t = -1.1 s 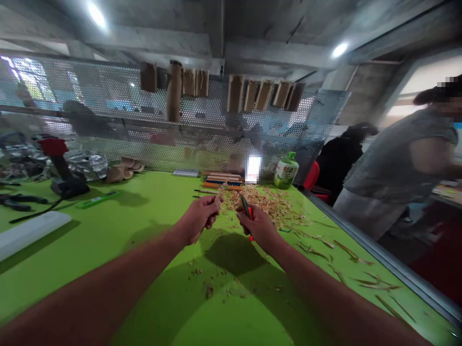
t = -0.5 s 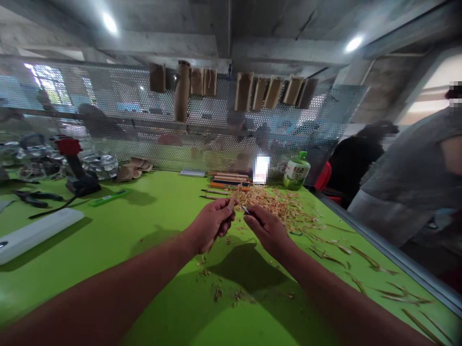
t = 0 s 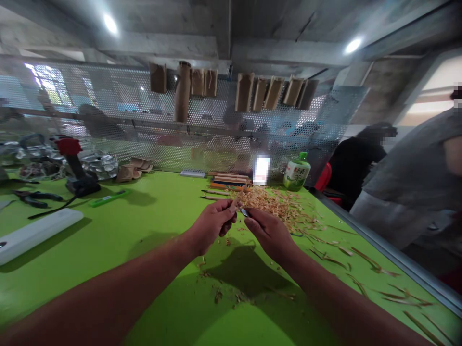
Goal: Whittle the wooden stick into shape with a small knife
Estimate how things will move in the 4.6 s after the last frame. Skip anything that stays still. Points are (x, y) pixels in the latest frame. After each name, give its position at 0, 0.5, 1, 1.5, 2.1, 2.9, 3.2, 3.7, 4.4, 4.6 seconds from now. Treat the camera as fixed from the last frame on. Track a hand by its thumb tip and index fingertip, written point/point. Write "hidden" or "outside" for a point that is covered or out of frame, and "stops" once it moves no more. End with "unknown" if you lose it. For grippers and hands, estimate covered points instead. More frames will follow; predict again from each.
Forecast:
red and black utility knife: (250, 217) (251, 218) (251, 220) (260, 213) (251, 218) stops
left hand: (238, 208)/(240, 213) (243, 213)/(241, 216) (240, 212)/(237, 220) (237, 208)/(238, 212) (238, 213)/(238, 218) (241, 210)/(242, 214) (238, 210)/(242, 210) (243, 214)/(239, 219) (241, 214)/(235, 223) (243, 215)/(236, 222)
right hand: (245, 219)/(244, 223) (244, 218)/(250, 227) (241, 221)/(248, 226) (249, 213)/(254, 220) (243, 221)/(250, 228) (246, 217)/(252, 223) (253, 215)/(251, 220) (249, 216)/(251, 223) (249, 215)/(252, 220) (249, 214)/(253, 224)

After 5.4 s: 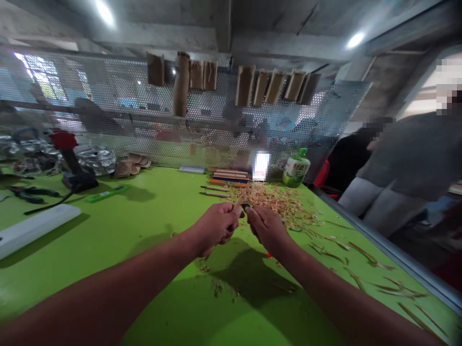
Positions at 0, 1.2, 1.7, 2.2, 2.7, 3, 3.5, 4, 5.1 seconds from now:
thin wooden stick: (235, 209) (230, 204) (233, 202) (236, 203) (239, 201) (240, 201) (241, 201) stops
right hand: (246, 208)/(252, 226) (249, 208)/(258, 223) (247, 213)/(251, 225) (247, 213)/(250, 223) (245, 214)/(247, 221) (244, 216)/(244, 220) (246, 217)/(244, 220) (247, 215)/(250, 224) (245, 215)/(256, 229)

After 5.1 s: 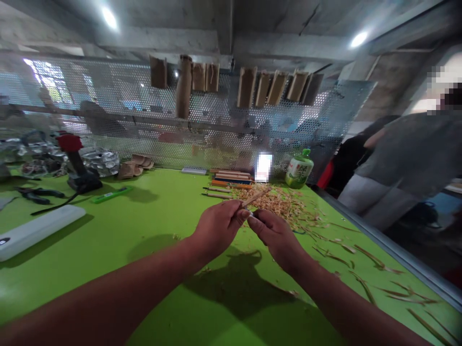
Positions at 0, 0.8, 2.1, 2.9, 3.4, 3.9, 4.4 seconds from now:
red and black utility knife: (256, 219) (255, 217) (256, 214) (257, 214) (257, 215) (258, 229) (258, 229)
left hand: (248, 211)/(241, 218) (244, 210)/(240, 223) (243, 208)/(238, 222) (243, 210)/(238, 227) (241, 216)/(236, 229) stops
right hand: (247, 216)/(259, 231) (244, 217)/(256, 229) (251, 214)/(249, 222) (252, 214)/(255, 225) (251, 215)/(256, 223) (249, 213)/(256, 230) (248, 213)/(255, 231)

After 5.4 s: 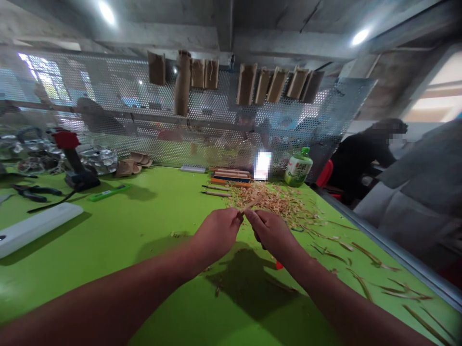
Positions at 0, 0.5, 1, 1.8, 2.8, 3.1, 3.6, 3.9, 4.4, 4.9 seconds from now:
thin wooden stick: (242, 210) (237, 201) (242, 203) (243, 207) (241, 205) (238, 203) (245, 202) stops
red and black utility knife: (261, 231) (264, 214) (261, 211) (259, 212) (260, 233) (280, 220) (272, 221) (270, 221) (269, 223) (260, 213)
left hand: (242, 216)/(237, 229) (242, 209)/(239, 219) (246, 213)/(239, 223) (247, 215)/(238, 227) (248, 215)/(239, 229) (244, 214)/(239, 224) (250, 213)/(253, 211) (251, 216)/(253, 212) (255, 215)/(255, 215) (247, 207)/(247, 219)
right hand: (245, 210)/(256, 231) (251, 211)/(264, 226) (253, 210)/(258, 222) (252, 210)/(258, 219) (249, 209)/(253, 228) (286, 188)/(278, 203) (266, 207)/(263, 212) (263, 209)/(260, 215) (260, 213)/(258, 216) (258, 211)/(255, 223)

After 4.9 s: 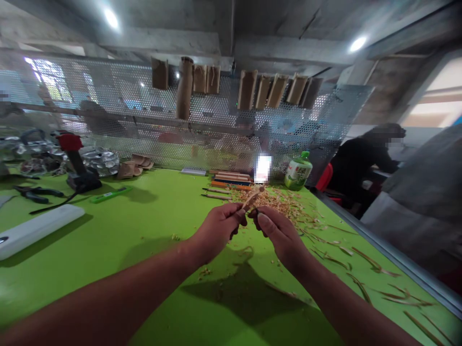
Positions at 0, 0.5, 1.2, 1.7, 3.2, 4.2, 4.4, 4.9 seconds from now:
left hand: (247, 211)/(247, 222) (246, 211)/(247, 224) (247, 214)/(251, 220) (248, 213)/(254, 215) (243, 213)/(246, 221) (250, 211)/(256, 212) (250, 212)/(255, 214) (247, 214)/(253, 204)
right hand: (257, 215)/(255, 226) (248, 220)/(251, 228) (246, 222)/(251, 228) (248, 220)/(251, 227) (248, 217)/(252, 213) (246, 222)/(254, 232) (247, 221)/(251, 230) (248, 220)/(248, 228)

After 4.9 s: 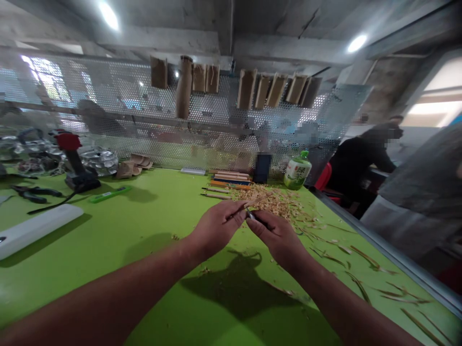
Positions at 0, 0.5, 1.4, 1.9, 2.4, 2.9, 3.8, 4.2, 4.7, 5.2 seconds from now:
thin wooden stick: (245, 206) (243, 208) (237, 209) (240, 209) (240, 211) (238, 207) (243, 218) stops
red and black utility knife: (257, 220) (256, 219) (253, 221) (264, 212) (268, 211) (261, 214) (260, 218) stops
left hand: (247, 213)/(252, 203) (248, 213)/(247, 216) (242, 213)/(242, 226) (241, 218)/(236, 226) (244, 216)/(243, 220) (242, 213)/(239, 222) (247, 220)/(245, 233) (246, 220)/(243, 232) (247, 219)/(244, 233) (247, 222)/(250, 228)
right hand: (247, 219)/(248, 227) (244, 219)/(248, 227) (244, 219)/(247, 223) (253, 209)/(256, 214) (260, 209)/(256, 206) (257, 213)/(261, 224) (256, 219)/(262, 233) stops

